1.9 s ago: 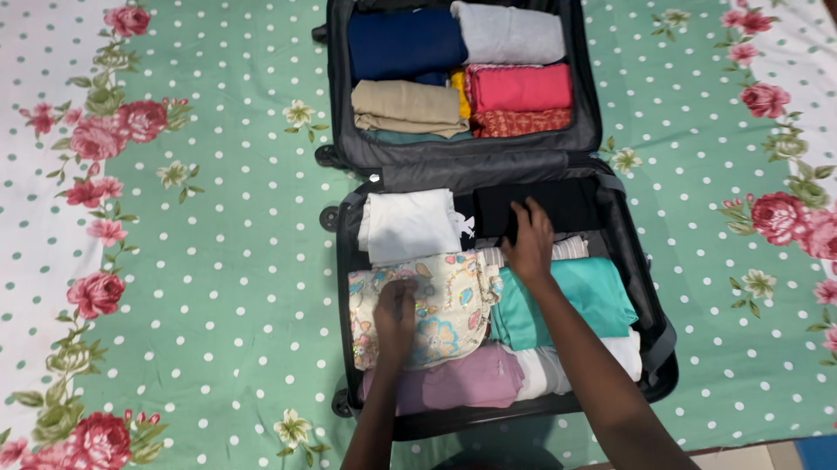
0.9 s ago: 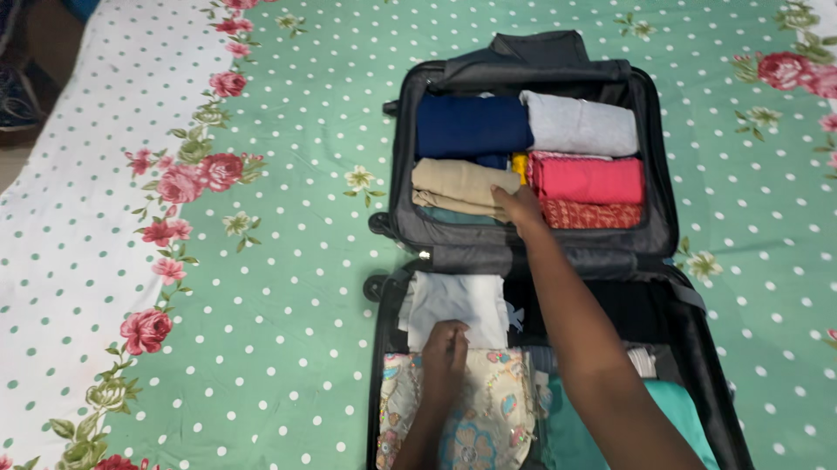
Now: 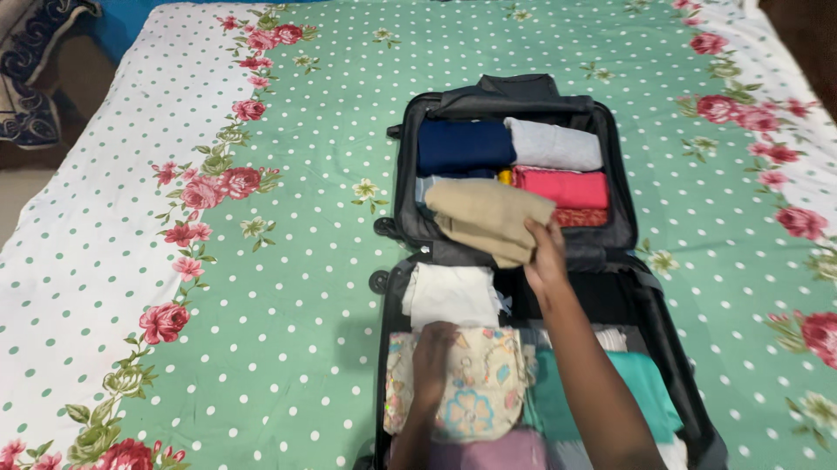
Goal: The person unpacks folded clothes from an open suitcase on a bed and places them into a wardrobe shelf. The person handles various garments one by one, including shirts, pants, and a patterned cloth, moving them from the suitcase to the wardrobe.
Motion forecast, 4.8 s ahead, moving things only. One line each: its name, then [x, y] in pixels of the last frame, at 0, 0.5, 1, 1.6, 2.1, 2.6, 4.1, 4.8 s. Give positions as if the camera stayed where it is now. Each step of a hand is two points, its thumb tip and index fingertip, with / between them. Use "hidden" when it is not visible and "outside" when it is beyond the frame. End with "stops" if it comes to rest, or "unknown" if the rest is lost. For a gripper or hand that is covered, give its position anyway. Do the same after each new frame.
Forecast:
folded beige garment: [489, 218] [535, 439] outside outside hidden hidden hidden hidden
left hand: [448, 334]/[453, 329] [426, 388]/[463, 374] outside/[548, 469] outside outside unknown
right hand: [528, 225]/[533, 211] [610, 420]/[590, 392] outside outside unknown

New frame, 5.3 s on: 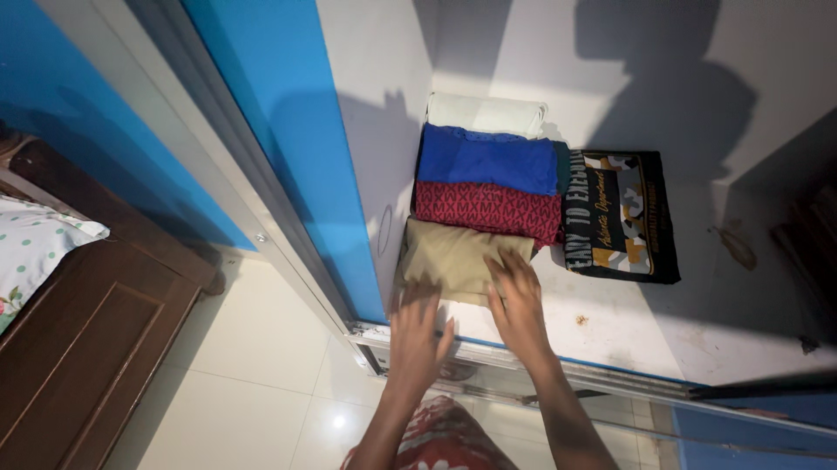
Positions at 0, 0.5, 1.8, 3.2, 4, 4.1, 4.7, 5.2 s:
left hand: [452, 321]/[436, 284] [412, 363]/[410, 338] outside outside outside outside outside outside
right hand: [489, 286]/[489, 257] [486, 339]/[475, 327] outside outside outside outside outside outside

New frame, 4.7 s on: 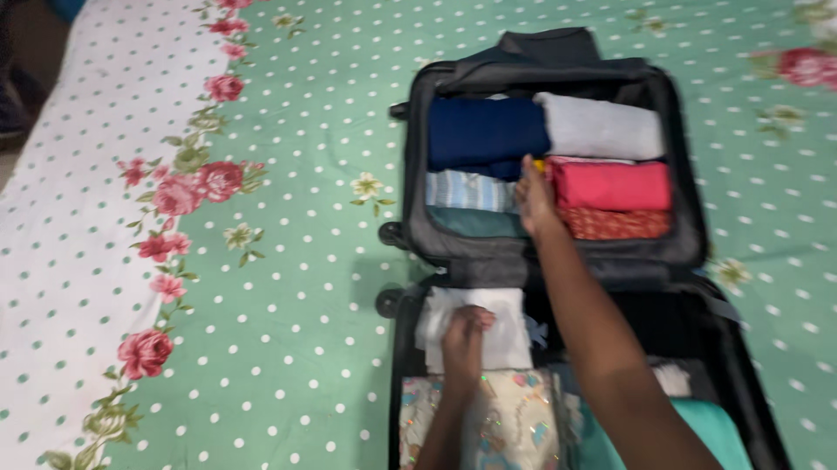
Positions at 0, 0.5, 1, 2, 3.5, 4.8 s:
folded navy blue garment: [488, 131] [480, 114] [488, 125] outside hidden hidden
left hand: [476, 318]/[484, 316] [476, 316]/[483, 309] [479, 307]/[485, 305] outside/[514, 401] outside unknown
right hand: [529, 159]/[530, 169] [507, 116]/[522, 130] [514, 142]/[531, 140] outside unknown

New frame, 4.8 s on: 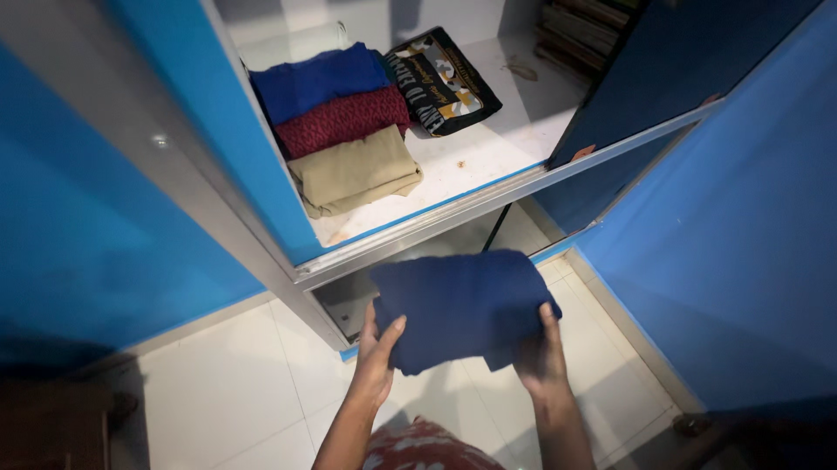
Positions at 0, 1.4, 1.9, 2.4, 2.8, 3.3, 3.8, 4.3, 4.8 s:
folded navy blue garment: [463, 309] [422, 59] [414, 63] [420, 59] [418, 67] [412, 58] [410, 58] [397, 51] [397, 51]
left hand: [401, 319]/[391, 293] [397, 96]/[374, 56] [402, 82]/[397, 44] [401, 82]/[390, 53] [396, 89]/[389, 56] [392, 84]/[387, 40] [401, 87]/[382, 47] [421, 165]/[400, 143] [432, 250]/[418, 239]
right hand: [546, 305]/[517, 292] [456, 44]/[442, 47] [441, 53]/[451, 66] [396, 71]/[376, 30] [373, 49]/[372, 53] [433, 57]/[444, 18] [441, 74]/[445, 36] [460, 151]/[460, 120] [468, 199]/[456, 200]

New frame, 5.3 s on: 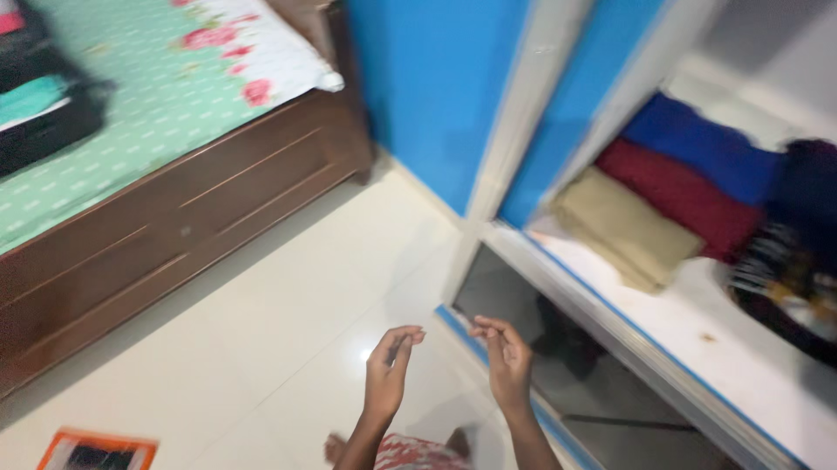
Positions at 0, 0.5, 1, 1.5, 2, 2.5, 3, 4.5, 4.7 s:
left hand: [408, 336]/[417, 330] [165, 391]/[185, 378] [61, 418]/[80, 400] outside outside outside outside outside outside
right hand: [490, 328]/[479, 320] [251, 332]/[243, 334] [147, 317]/[136, 326] [78, 249]/[68, 258] [52, 205]/[43, 211] [21, 157]/[12, 160] [14, 105]/[8, 109] [4, 70]/[4, 62] [1, 68]/[3, 61]

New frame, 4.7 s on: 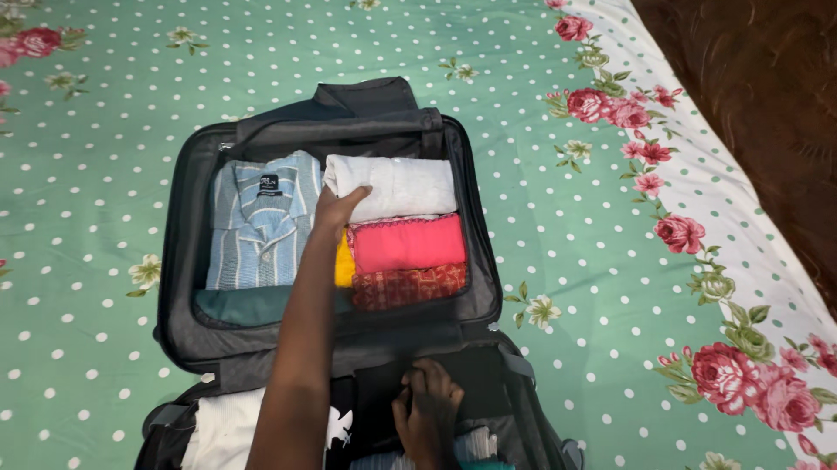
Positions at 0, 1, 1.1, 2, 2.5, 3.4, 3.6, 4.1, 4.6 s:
folded light grey shirt: [391, 187] [406, 191] [408, 188] outside outside outside outside outside hidden
left hand: [368, 188]/[357, 180] [387, 214]/[349, 182] [385, 216]/[352, 183] outside outside outside outside outside outside
right hand: [402, 395]/[407, 377] [401, 386]/[404, 374] [402, 384]/[406, 374] [420, 395]/[421, 360] outside/[445, 448] outside outside outside unknown

